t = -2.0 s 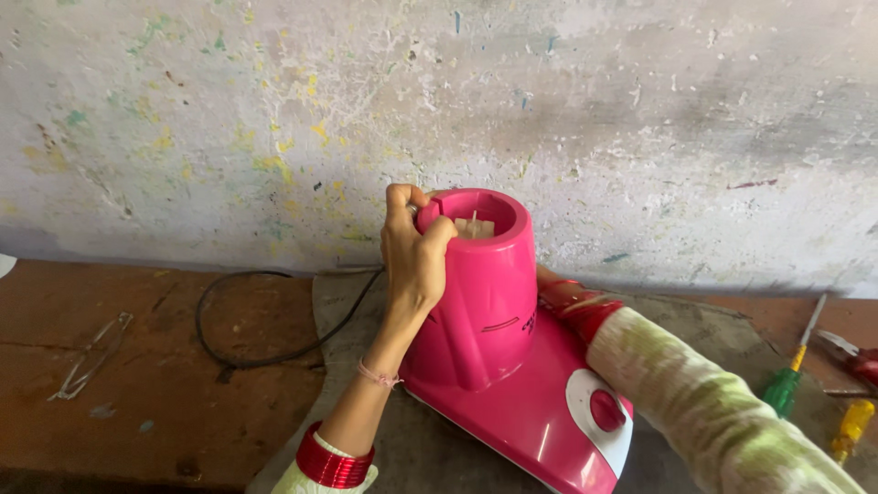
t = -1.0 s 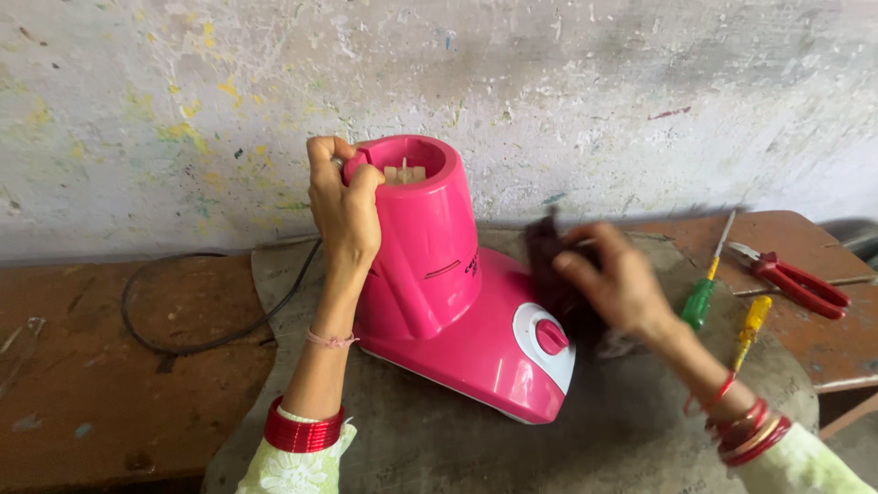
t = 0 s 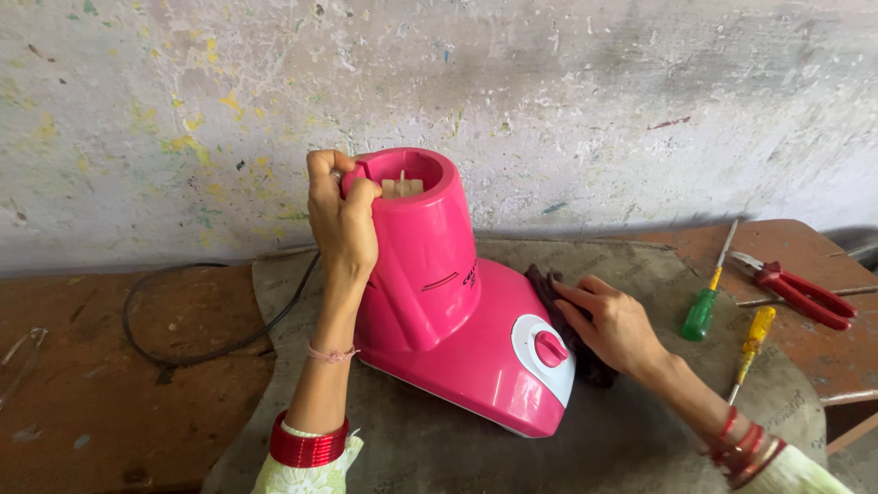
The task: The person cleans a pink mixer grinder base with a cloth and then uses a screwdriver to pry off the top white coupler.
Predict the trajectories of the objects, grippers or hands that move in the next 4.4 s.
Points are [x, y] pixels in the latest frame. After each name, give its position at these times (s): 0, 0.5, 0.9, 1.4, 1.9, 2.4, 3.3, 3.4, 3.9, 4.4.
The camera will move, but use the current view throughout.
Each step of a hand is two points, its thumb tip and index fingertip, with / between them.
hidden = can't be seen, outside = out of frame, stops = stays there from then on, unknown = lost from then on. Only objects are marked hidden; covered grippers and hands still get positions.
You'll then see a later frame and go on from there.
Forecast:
pink mixer grinder base: [439, 296] [439, 295] [436, 302] [460, 271] [475, 264] [479, 276] [478, 276] [480, 275] [474, 292] [482, 292]
dark brown cloth: [572, 327] [611, 277] [559, 339] stops
white plastic coupler: [402, 187] [402, 187] [402, 187] [402, 187] [402, 187] [402, 187] [402, 187] [402, 187] [436, 260] [453, 259]
left hand: [365, 183]/[351, 172] [363, 174]/[355, 159] [338, 181]/[375, 181] [362, 208]/[396, 204] [382, 226]/[407, 203] [381, 254]/[409, 213] [487, 327]/[426, 217] [489, 323]/[423, 214] [495, 312]/[428, 208] [493, 317]/[431, 212]
right hand: [562, 307]/[558, 288] [570, 293]/[592, 229] [510, 450]/[524, 317] [569, 360]/[543, 265] [566, 327]/[544, 244] [565, 336]/[558, 259] [579, 284]/[573, 242] [579, 247]/[577, 226] [467, 268]/[442, 233] [471, 269]/[464, 239]

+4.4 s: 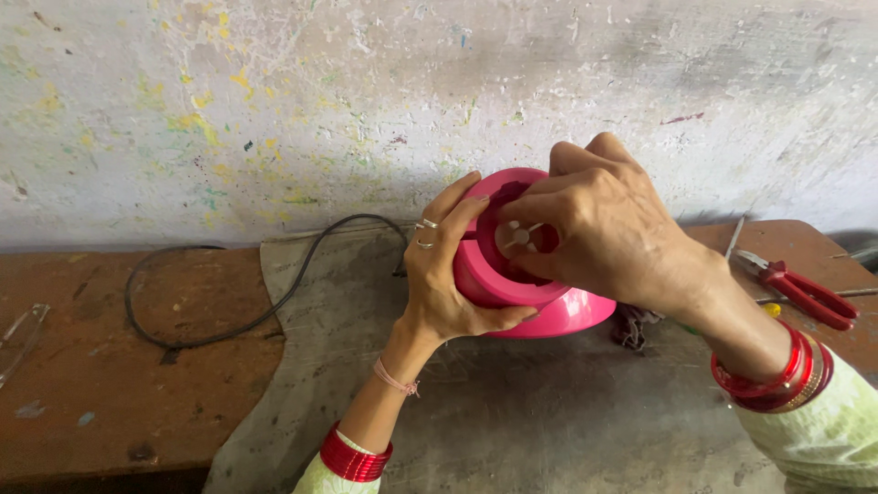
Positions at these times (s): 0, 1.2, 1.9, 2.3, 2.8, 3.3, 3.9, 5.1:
pink mixer grinder base: [532, 276] [534, 286] [539, 266] [543, 262] [540, 263] [535, 263] stops
yellow screwdriver: [771, 313] [771, 313] [771, 313] [771, 313] [745, 329] [751, 204] hidden hidden
left hand: [540, 303]/[485, 194] [541, 305]/[487, 197] [534, 307]/[476, 197] [536, 305]/[479, 197] [539, 308]/[483, 198] [540, 305]/[486, 199] [536, 293]/[496, 220] [530, 297]/[507, 206]
right hand: [518, 254]/[512, 224] [517, 243]/[510, 231] [672, 179]/[669, 166] [769, 297]/[791, 305] [751, 306]/[766, 305] [850, 211]/[811, 231] [776, 223]/[792, 200] outside/[800, 331]

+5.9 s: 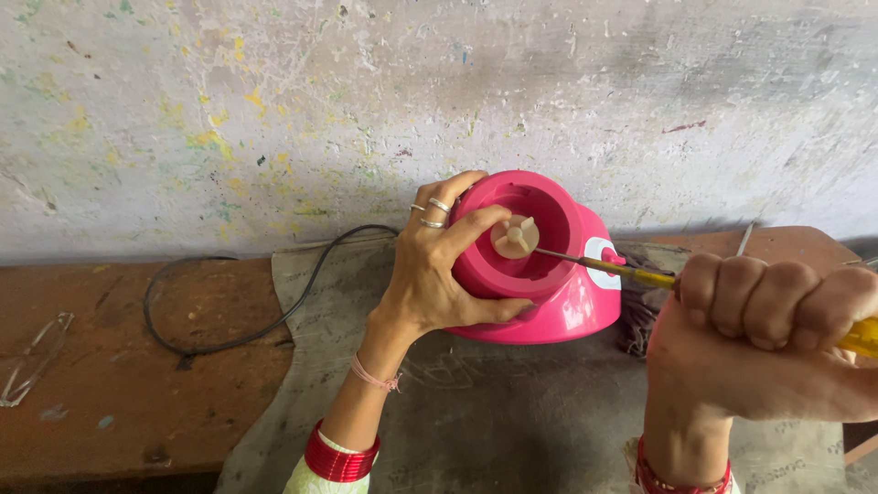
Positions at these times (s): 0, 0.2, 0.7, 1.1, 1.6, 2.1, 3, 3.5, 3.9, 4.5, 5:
pink mixer grinder base: [535, 262] [535, 263] [536, 260] [536, 259] [531, 269] [528, 262] [519, 264] [512, 259] [511, 256] stops
white plastic coupler: [514, 236] [516, 235] [518, 234] [519, 232] [506, 224] [502, 223] [499, 199] [489, 180] [473, 164] [437, 163] [381, 262]
yellow screwdriver: [713, 294] [711, 292] [711, 294] [709, 289] [677, 297] [668, 261] [647, 288] [618, 312] stops
left hand: [533, 301]/[504, 217] [532, 297]/[505, 214] [533, 298]/[506, 215] [532, 299]/[517, 216] [527, 291]/[504, 219] [525, 281]/[494, 217] [491, 196]/[495, 195] [474, 166]/[486, 168] [453, 155]/[469, 157] [418, 159]/[436, 157] [376, 231]/[383, 272]
right hand: outside/[808, 332] outside/[804, 332] outside/[807, 340] outside/[804, 335] [847, 331]/[749, 334] [838, 277]/[752, 290] [720, 277]/[690, 282] [667, 263]/[641, 278] stops

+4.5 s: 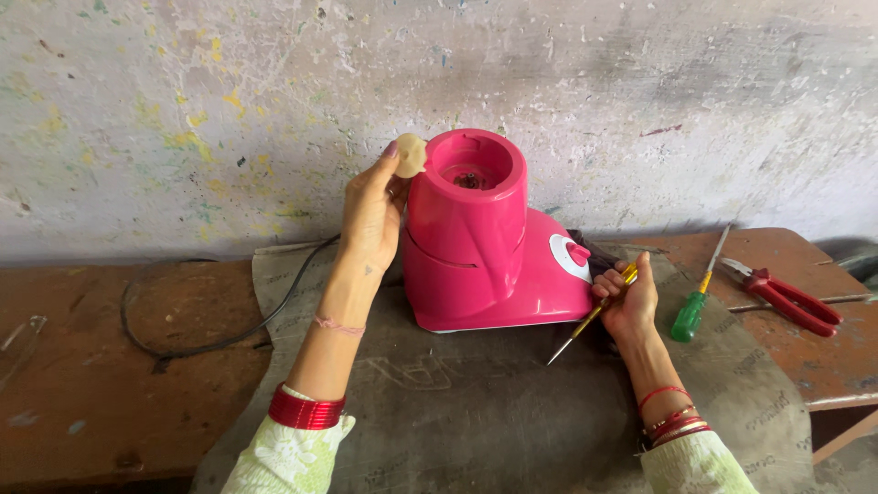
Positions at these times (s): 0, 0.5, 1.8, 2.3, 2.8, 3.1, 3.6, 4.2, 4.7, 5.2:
pink mixer grinder base: [486, 250] [486, 250] [486, 250] [479, 247] [482, 241] [483, 236] [479, 241] [436, 257] [436, 278] [439, 277]
white plastic coupler: [407, 155] [353, 257] hidden [312, 318] stops
yellow screwdriver: [601, 305] [585, 313] [580, 318] [616, 320] [592, 325] [617, 308] stops
left hand: [389, 151]/[410, 148] [349, 226]/[357, 268] [409, 297]/[373, 226] [422, 264]/[397, 216] [433, 274]/[402, 219] [442, 285]/[403, 223] [458, 300]/[396, 214] [371, 259]/[351, 198] [325, 238]/[356, 224] [328, 235]/[355, 222]
right hand: [649, 253]/[623, 270] [649, 254]/[624, 270] [656, 255]/[628, 267] [693, 266]/[667, 263] [627, 238]/[634, 231] [581, 212]/[576, 225] [578, 217]/[570, 225] [541, 254]/[540, 255] [548, 259]/[547, 257] [574, 294]/[570, 286]

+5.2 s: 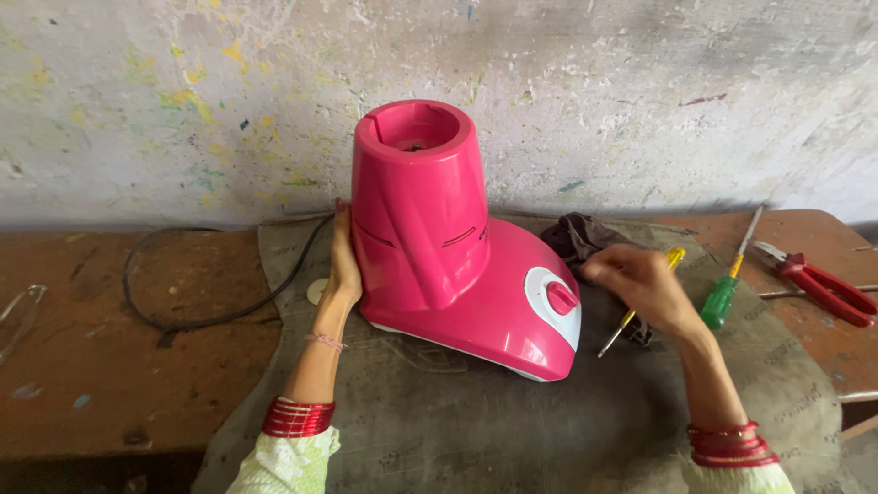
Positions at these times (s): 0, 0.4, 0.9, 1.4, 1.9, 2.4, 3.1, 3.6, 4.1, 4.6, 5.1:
pink mixer grinder base: [447, 254] [445, 257] [446, 256] [447, 255] [442, 252] [445, 253] [451, 253] [443, 250] [444, 259] [483, 252] [447, 248]
dark brown cloth: [590, 251] [609, 256] [600, 266] [581, 269] [581, 267] [520, 272] [513, 287] [574, 284] [589, 295] [624, 302] [580, 323]
left hand: [333, 207]/[362, 194] [338, 206]/[369, 195] [336, 208]/[367, 196] [336, 207]/[372, 194] [335, 207]/[363, 194] [335, 207]/[365, 194] [339, 207]/[367, 199] [345, 257]/[317, 256] [368, 286]/[376, 276] [465, 259]/[395, 240] [396, 191]/[422, 199]
right hand: [590, 277]/[587, 268] [618, 275]/[634, 253] [588, 260]/[590, 246] [569, 306]/[578, 268] [521, 267]/[534, 243] [545, 319]/[542, 304] [536, 280]/[538, 268] [550, 218]/[556, 221] [502, 214]/[515, 243] [557, 219]/[561, 233] [507, 292]/[530, 297]

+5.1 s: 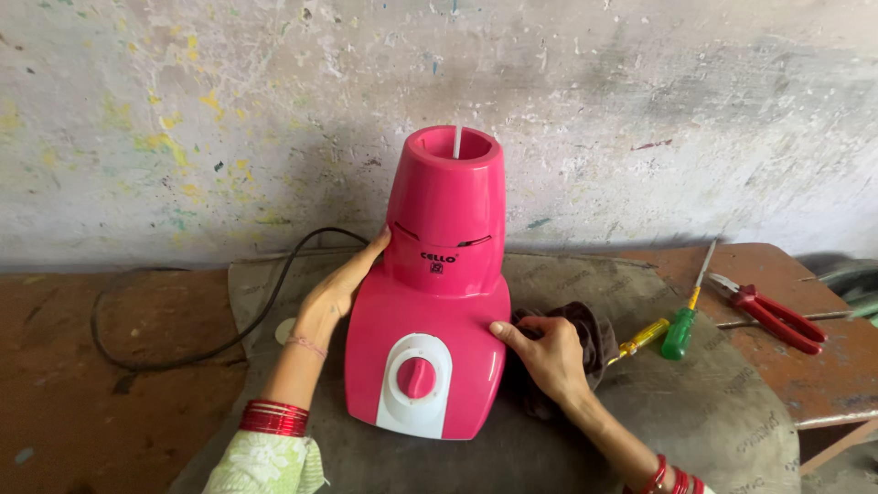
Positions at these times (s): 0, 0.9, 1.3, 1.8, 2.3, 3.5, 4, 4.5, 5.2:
dark brown cloth: [573, 346] [553, 312] [548, 312] [539, 317] [534, 311] [534, 312] [503, 311] [517, 342] [531, 330]
left hand: [385, 231]/[408, 239] [462, 387]/[460, 401] [476, 408]/[471, 424] [449, 380]/[443, 401] [384, 236]/[367, 232] [384, 248]/[401, 246] [365, 242]/[396, 244] [378, 256]/[400, 266] [382, 254]/[393, 260]
right hand: [494, 327]/[516, 331] [536, 251]/[528, 260] [506, 293]/[514, 281] [499, 314]/[505, 303] [491, 314]/[492, 300] [491, 318]/[486, 300] [396, 305]/[406, 306] [522, 292]/[518, 281] [494, 337]/[505, 311]

